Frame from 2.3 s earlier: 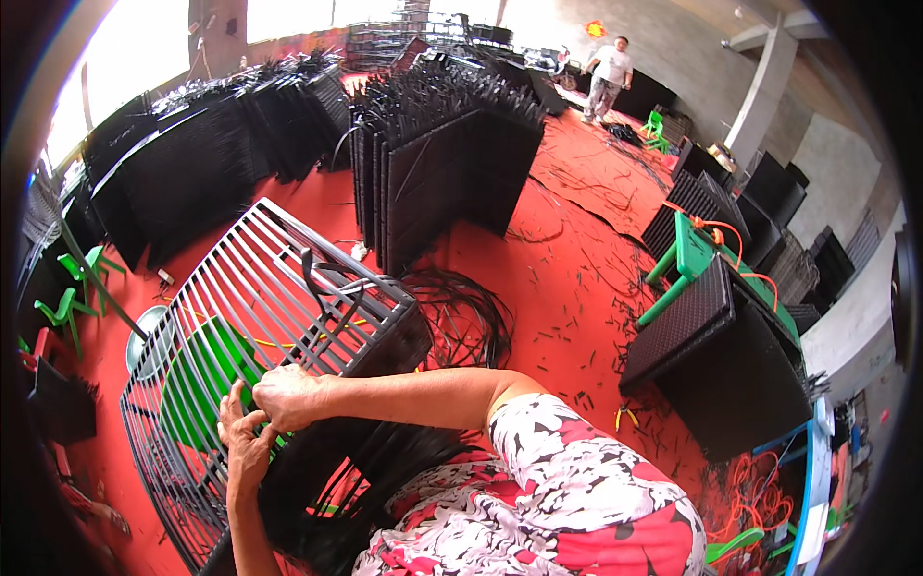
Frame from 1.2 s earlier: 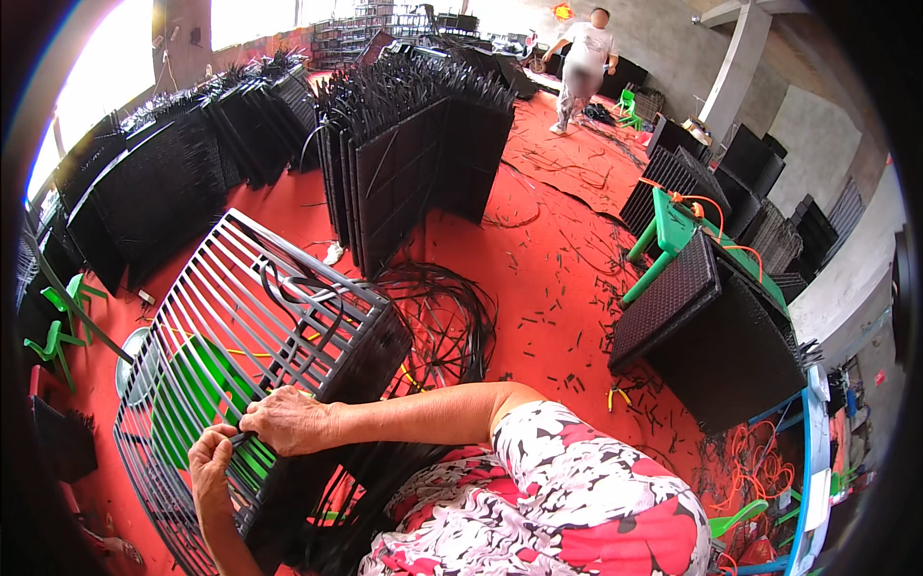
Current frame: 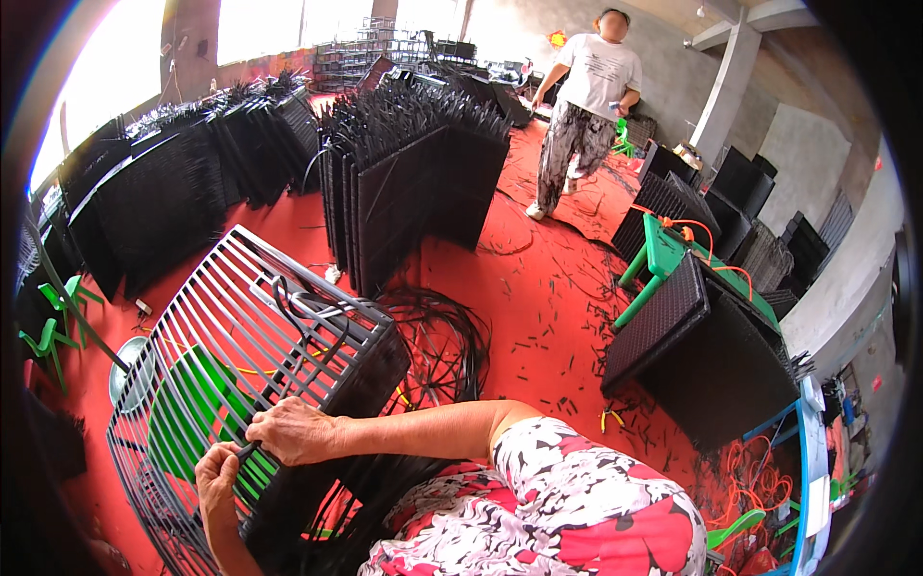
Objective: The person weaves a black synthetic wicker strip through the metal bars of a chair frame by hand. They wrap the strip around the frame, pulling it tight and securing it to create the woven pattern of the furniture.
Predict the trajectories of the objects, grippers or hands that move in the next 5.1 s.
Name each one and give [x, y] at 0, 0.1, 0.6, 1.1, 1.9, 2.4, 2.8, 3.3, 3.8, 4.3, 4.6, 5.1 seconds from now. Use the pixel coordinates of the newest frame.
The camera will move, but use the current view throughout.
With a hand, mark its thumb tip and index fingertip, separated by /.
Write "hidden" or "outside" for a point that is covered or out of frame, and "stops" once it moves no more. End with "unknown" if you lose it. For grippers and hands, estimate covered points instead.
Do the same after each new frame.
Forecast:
pair of black wicker strips: [247, 451] [246, 452] [249, 451] [245, 430] [224, 449] [218, 437] [237, 439] [210, 444] [195, 446] [206, 464] [172, 465] [193, 462]
left hand: [237, 456]/[236, 469] [236, 458]/[235, 471] [239, 459]/[237, 470] [238, 443]/[237, 447] [209, 453]/[208, 447] [232, 464]/[225, 448] [235, 448]/[225, 440] [196, 448]/[196, 450] [202, 477]/[191, 461] [208, 469]/[199, 461] [161, 464]/[162, 468] [194, 485]/[178, 469]
right hand: [268, 446]/[263, 439] [267, 445]/[263, 439] [268, 444]/[265, 438] [267, 415]/[256, 418] [233, 443]/[231, 435] [234, 439]/[222, 424] [235, 434]/[236, 430] [211, 434]/[201, 426] [199, 444]/[203, 443] [206, 462]/[206, 461] [177, 464]/[172, 460] [194, 457]/[195, 459]

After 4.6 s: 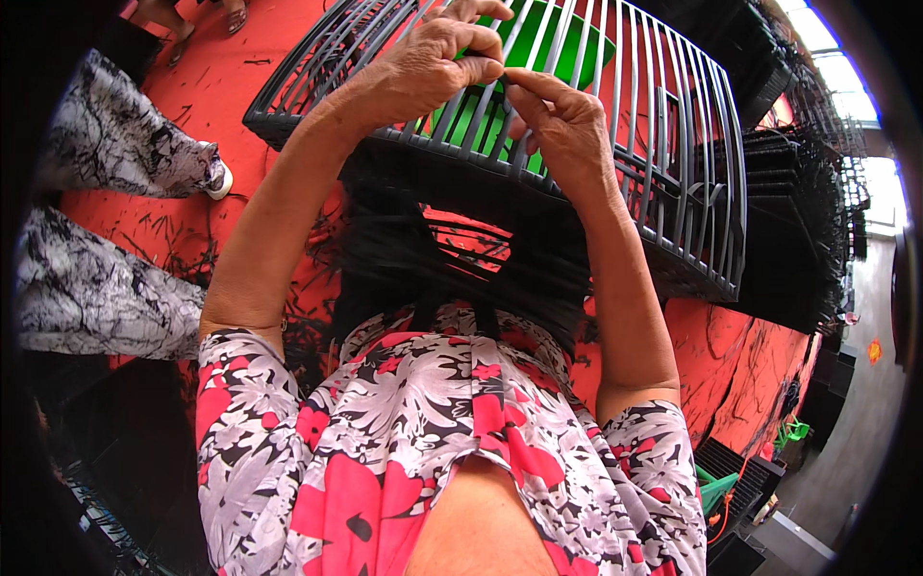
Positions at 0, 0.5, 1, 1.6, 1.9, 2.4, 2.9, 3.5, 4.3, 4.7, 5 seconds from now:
pair of black wicker strips: [506, 84] [492, 97] [472, 96] [447, 75] [443, 83] [438, 83] [429, 65] [414, 84] [384, 67] [384, 89] [380, 86]
left hand: [505, 69]/[494, 69] [453, 100]/[460, 75] [455, 94]/[445, 93] [438, 66]/[436, 65] [412, 92]/[424, 76] [417, 68]/[409, 71] [391, 78]/[400, 61] [403, 92]/[414, 73] [348, 79]/[353, 67] [373, 91]/[386, 76] [367, 91]/[375, 86]
right hand: [513, 92]/[507, 79] [513, 104]/[506, 103] [489, 93]/[489, 88] [458, 88]/[459, 87] [463, 87]/[458, 86] [450, 71]/[453, 55] [435, 71]/[444, 83] [425, 77]/[422, 77] [395, 70]/[397, 78] [394, 83]/[393, 80] [390, 83]/[391, 79]

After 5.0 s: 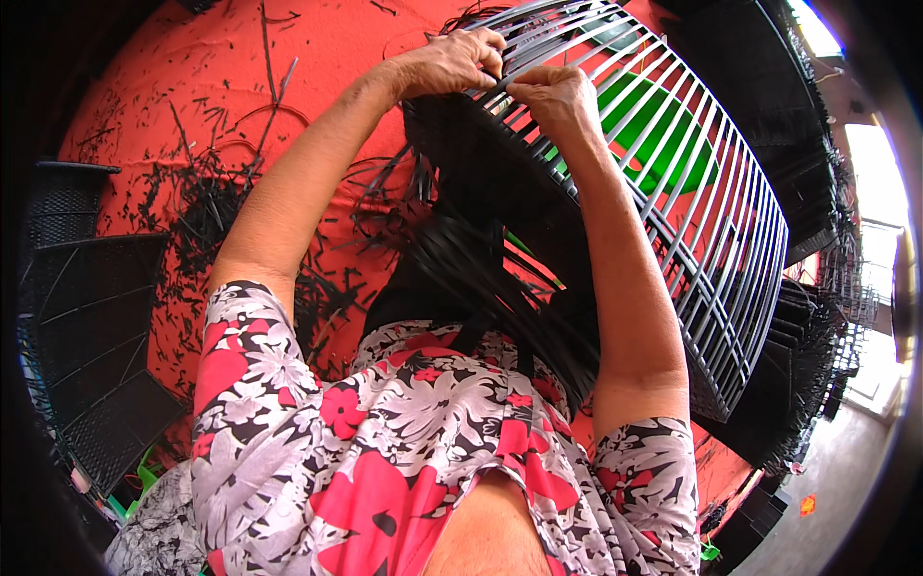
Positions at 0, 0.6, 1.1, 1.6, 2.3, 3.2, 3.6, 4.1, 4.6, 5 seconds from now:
pair of black wicker strips: [503, 86] [496, 62] [490, 66] [504, 68] [493, 78] [477, 35] [489, 75] [487, 123] stops
left hand: [488, 84]/[496, 84] [453, 51]/[462, 49] [471, 71]/[482, 57] [476, 70]/[491, 56] [479, 74]/[493, 54] [410, 19]/[424, 27] [381, 89]/[443, 89] [410, 148]/[426, 151] [419, 158]/[427, 150] [423, 153]/[429, 150]
right hand: [516, 89]/[516, 85] [502, 67]/[501, 66] [499, 68]/[497, 69] [515, 75]/[510, 79] [502, 75]/[502, 74] [481, 45]/[475, 47] [505, 88]/[498, 88] [505, 141]/[498, 140] [502, 146]/[495, 149] [501, 141]/[495, 141]

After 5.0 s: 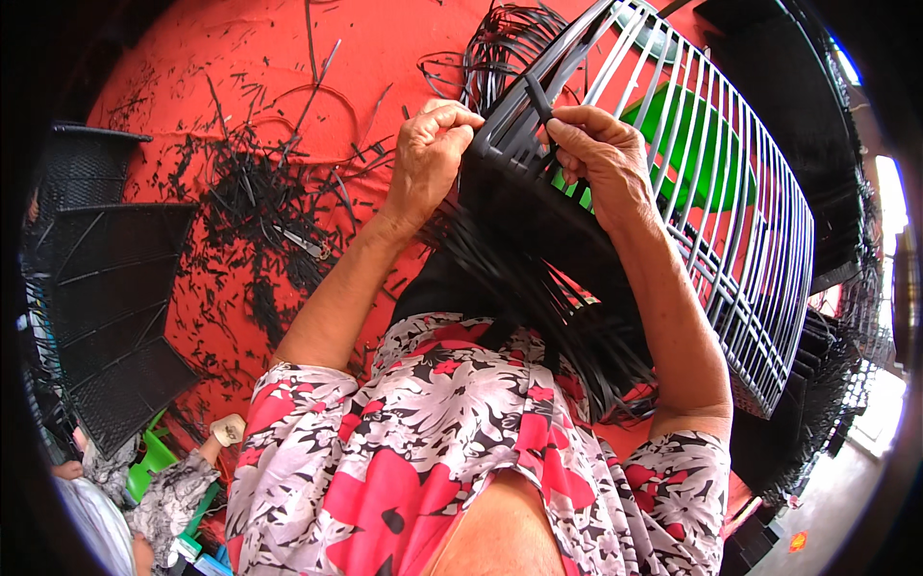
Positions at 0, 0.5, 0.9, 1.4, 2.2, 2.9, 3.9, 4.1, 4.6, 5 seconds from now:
pair of black wicker strips: [541, 104] [530, 102] [508, 119] [504, 120] [498, 125] [502, 115] [537, 129] [544, 130] [558, 131] [558, 135]
left hand: [472, 127]/[479, 126] [491, 115]/[478, 117] [486, 109]/[479, 117] [493, 117]/[484, 123] [486, 121]/[486, 118] [493, 108]/[487, 113] [465, 76]/[463, 74] [422, 52]/[421, 53] [427, 54]/[452, 80] [429, 40]/[435, 52]
right hand: [556, 120]/[549, 120] [544, 123]/[539, 124] [535, 129]/[526, 124] [518, 128]/[508, 124] [511, 137]/[514, 127] [517, 126]/[522, 122] [561, 216]/[563, 178] [566, 213]/[575, 180] [594, 229]/[624, 191] [591, 231]/[626, 190]

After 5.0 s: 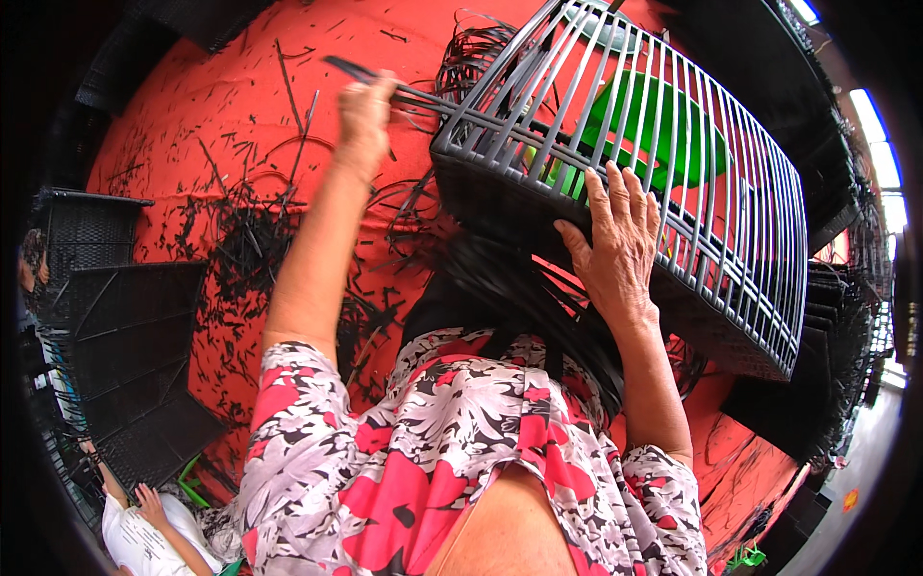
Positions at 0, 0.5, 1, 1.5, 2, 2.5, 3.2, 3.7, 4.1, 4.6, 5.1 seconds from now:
pair of black wicker strips: [522, 137] [516, 150] [538, 158] [531, 151] [584, 184] [602, 193] [613, 188] [619, 178] [622, 180] [701, 232] [690, 223]
left hand: [380, 72]/[389, 82] [365, 113]/[434, 129] [431, 101]/[444, 108] [381, 89]/[399, 102] [274, 70]/[301, 68] [347, 65]/[361, 73] [376, 68]/[383, 73] [365, 59]/[373, 66] [355, 54]/[364, 57] [398, 48]/[410, 58] [357, 56]/[368, 61]
right hand: [565, 223]/[590, 174] [569, 228]/[594, 177] [558, 222]/[584, 173] [558, 221]/[587, 173] [552, 204]/[570, 162] [546, 200]/[564, 162] [525, 193]/[551, 149] [511, 185]/[540, 143] [678, 264]/[709, 247] [790, 354]/[783, 341] [801, 337]/[806, 335]

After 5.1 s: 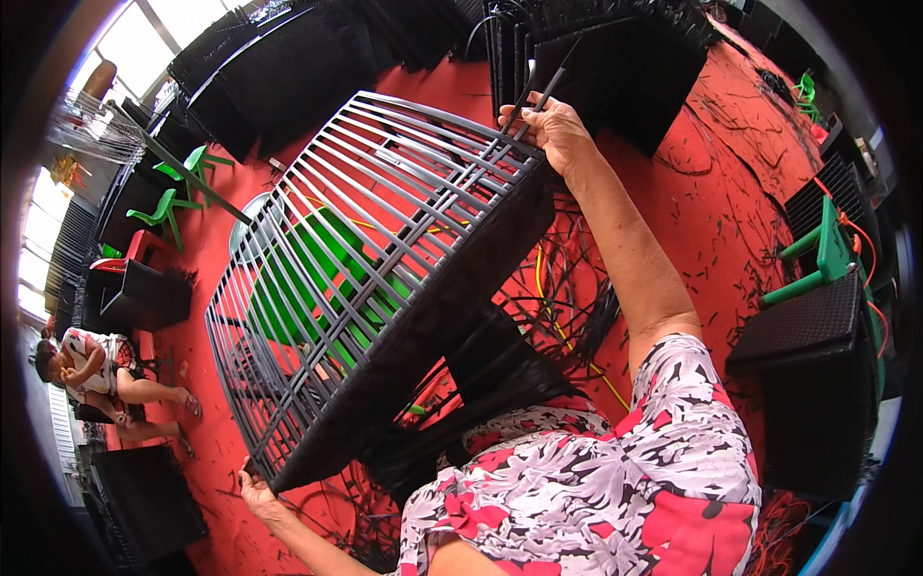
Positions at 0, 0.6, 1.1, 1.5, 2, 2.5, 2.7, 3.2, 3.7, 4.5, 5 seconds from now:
pair of black wicker strips: [381, 271] [371, 284] [380, 276] [312, 369] [315, 391] [288, 398] [289, 399] [289, 390] [291, 390] [291, 385] [321, 347]
left hand: [236, 469]/[242, 464] [235, 484]/[236, 478] [238, 485]/[240, 480] [268, 477]/[272, 461] [267, 452]/[282, 435] [260, 447]/[263, 429] [259, 450]/[261, 432] [261, 447]/[272, 431] [261, 453]/[266, 432] [261, 451]/[270, 433] [275, 453]/[279, 438]
right hand: [522, 109]/[527, 94] [529, 101]/[526, 100] [543, 102]/[535, 101] [532, 127]/[514, 125] [377, 375]/[366, 372] [357, 340]/[350, 340] [358, 328]/[352, 329] [364, 303]/[358, 306] [371, 279]/[365, 283] [385, 237]/[377, 243] [498, 126]/[486, 133]

